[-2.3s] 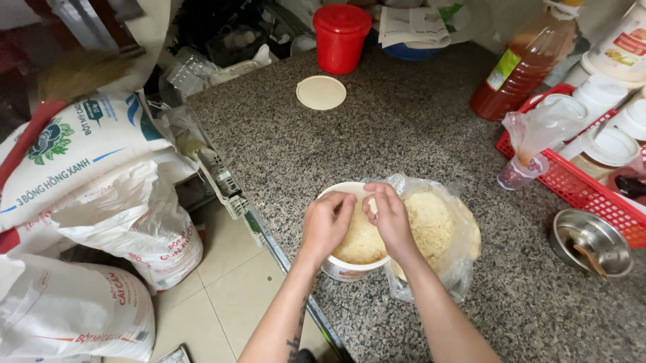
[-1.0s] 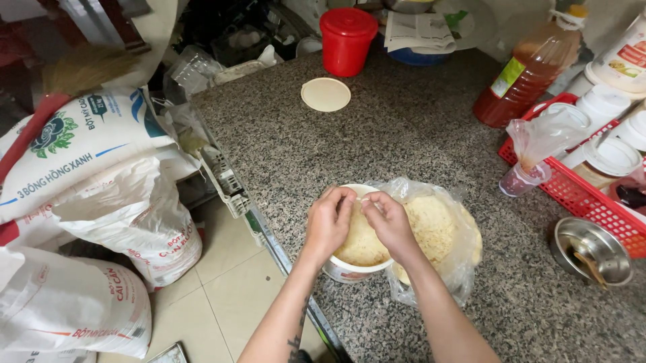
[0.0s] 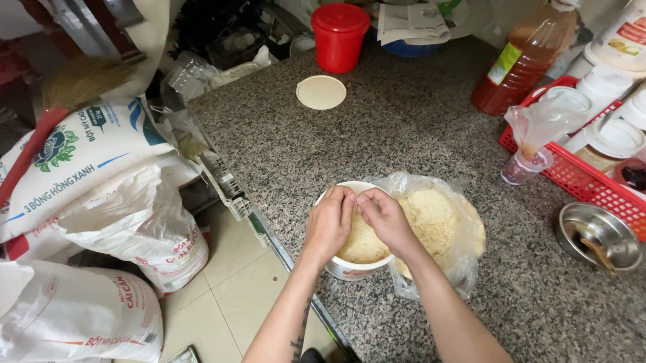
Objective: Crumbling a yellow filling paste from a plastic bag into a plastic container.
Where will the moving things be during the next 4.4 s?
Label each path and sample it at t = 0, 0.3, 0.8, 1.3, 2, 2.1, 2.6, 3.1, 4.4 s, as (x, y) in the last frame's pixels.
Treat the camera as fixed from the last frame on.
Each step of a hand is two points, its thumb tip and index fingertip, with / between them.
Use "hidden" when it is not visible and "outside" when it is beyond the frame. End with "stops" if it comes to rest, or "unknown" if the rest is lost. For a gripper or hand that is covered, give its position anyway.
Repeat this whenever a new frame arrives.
lump of pale yellow filling paste: (357, 207) (361, 204) (361, 204) (361, 202) (381, 199) (381, 200) (382, 200) (375, 204) (370, 209)
left hand: (350, 198)/(353, 203) (345, 194)/(347, 199) (350, 201)/(353, 203) (357, 205)/(357, 208) (347, 201)/(348, 202) (348, 200)/(351, 204) (346, 199)/(347, 200) (358, 204)/(353, 208) (360, 209)/(361, 207)
right hand: (362, 200)/(358, 204) (368, 196)/(361, 200) (369, 194)/(361, 203) (364, 196)/(358, 211) (371, 196)/(367, 193) (369, 195)/(365, 194) (370, 194)/(366, 192) (362, 198)/(358, 199) (373, 190)/(367, 178)

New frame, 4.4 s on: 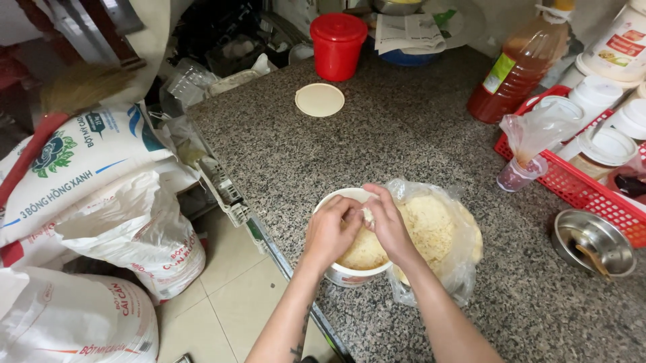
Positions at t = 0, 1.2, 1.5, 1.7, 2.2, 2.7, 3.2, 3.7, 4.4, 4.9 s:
lump of pale yellow filling paste: (367, 214) (376, 208) (376, 210) (374, 209) (388, 205) (379, 208) (376, 208) (382, 205) (362, 205) (375, 210)
left hand: (358, 214)/(359, 212) (347, 204)/(351, 201) (355, 210)/(355, 212) (351, 208)/(351, 210) (337, 198)/(342, 200) (342, 201)/(345, 203) (350, 206)/(352, 209) (347, 202)/(353, 202) (347, 205)/(352, 205) (343, 202)/(347, 204)
right hand: (371, 195)/(364, 183) (365, 202)/(360, 202) (362, 203)/(359, 202) (361, 203)/(357, 202) (380, 195)/(374, 194) (366, 200)/(362, 198) (363, 201)/(359, 199) (369, 196)/(377, 186) (371, 206)/(360, 194) (366, 206)/(361, 202)

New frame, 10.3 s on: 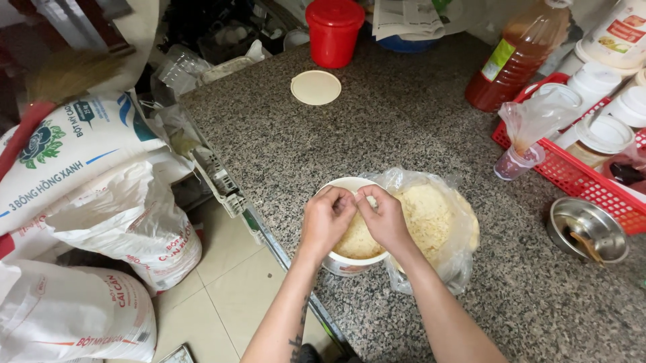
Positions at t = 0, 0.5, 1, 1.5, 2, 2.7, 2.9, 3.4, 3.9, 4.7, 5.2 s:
lump of pale yellow filling paste: (370, 201) (370, 201) (371, 200) (379, 197) (363, 206) (360, 196) (359, 193) (367, 200) stops
left hand: (354, 202)/(351, 205) (350, 203)/(348, 206) (355, 203)/(351, 207) (342, 198)/(342, 199) (350, 200)/(355, 199) (348, 196)/(353, 199) (343, 192)/(348, 193) (345, 194)/(350, 195) (348, 196)/(350, 195) (351, 200)/(348, 201) (351, 201)/(348, 204)
right hand: (359, 197)/(355, 197) (360, 197)/(356, 198) (360, 197)/(357, 197) (369, 191)/(363, 190) (364, 194)/(350, 199) (367, 198)/(355, 184) (371, 196)/(358, 183) (354, 200)/(350, 194) (361, 193)/(357, 190) (355, 199)/(350, 196) (357, 199)/(353, 195)

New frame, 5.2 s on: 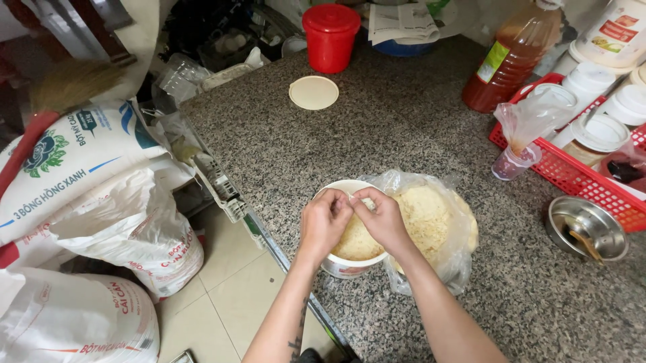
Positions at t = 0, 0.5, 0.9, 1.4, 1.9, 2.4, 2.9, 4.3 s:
lump of pale yellow filling paste: (366, 203) (378, 195) (370, 201) (366, 203) (367, 202) (374, 199) (364, 206) (367, 204)
left hand: (348, 205)/(346, 207) (336, 198)/(337, 196) (349, 204)/(347, 205) (348, 203)/(348, 199) (341, 197)/(345, 197) (331, 192)/(338, 196) (342, 198)/(347, 195) (344, 202)/(347, 203)
right hand: (354, 202)/(351, 198) (368, 189)/(363, 187) (358, 195)/(353, 196) (355, 199)/(349, 201) (354, 197)/(349, 194) (364, 191)/(357, 191) (368, 186)/(347, 196) (355, 198)/(350, 199)

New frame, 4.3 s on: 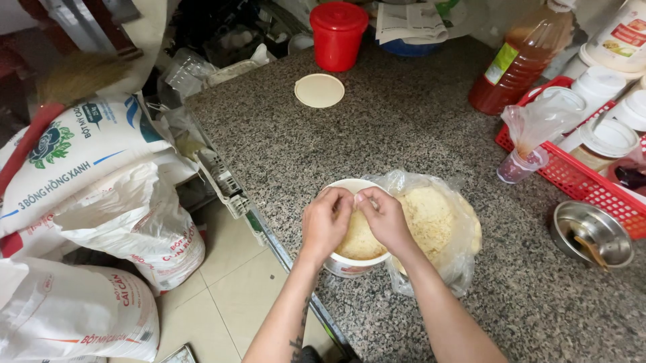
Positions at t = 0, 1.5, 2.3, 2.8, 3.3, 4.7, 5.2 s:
lump of pale yellow filling paste: (371, 204) (371, 202) (372, 201) (375, 199) (376, 199) (362, 211) (357, 200)
right hand: (359, 197)/(355, 198) (357, 198)/(356, 193) (360, 196)/(354, 194) (367, 195)/(361, 197) (366, 194)/(363, 193) (367, 200)/(361, 181) (366, 200)/(356, 196)

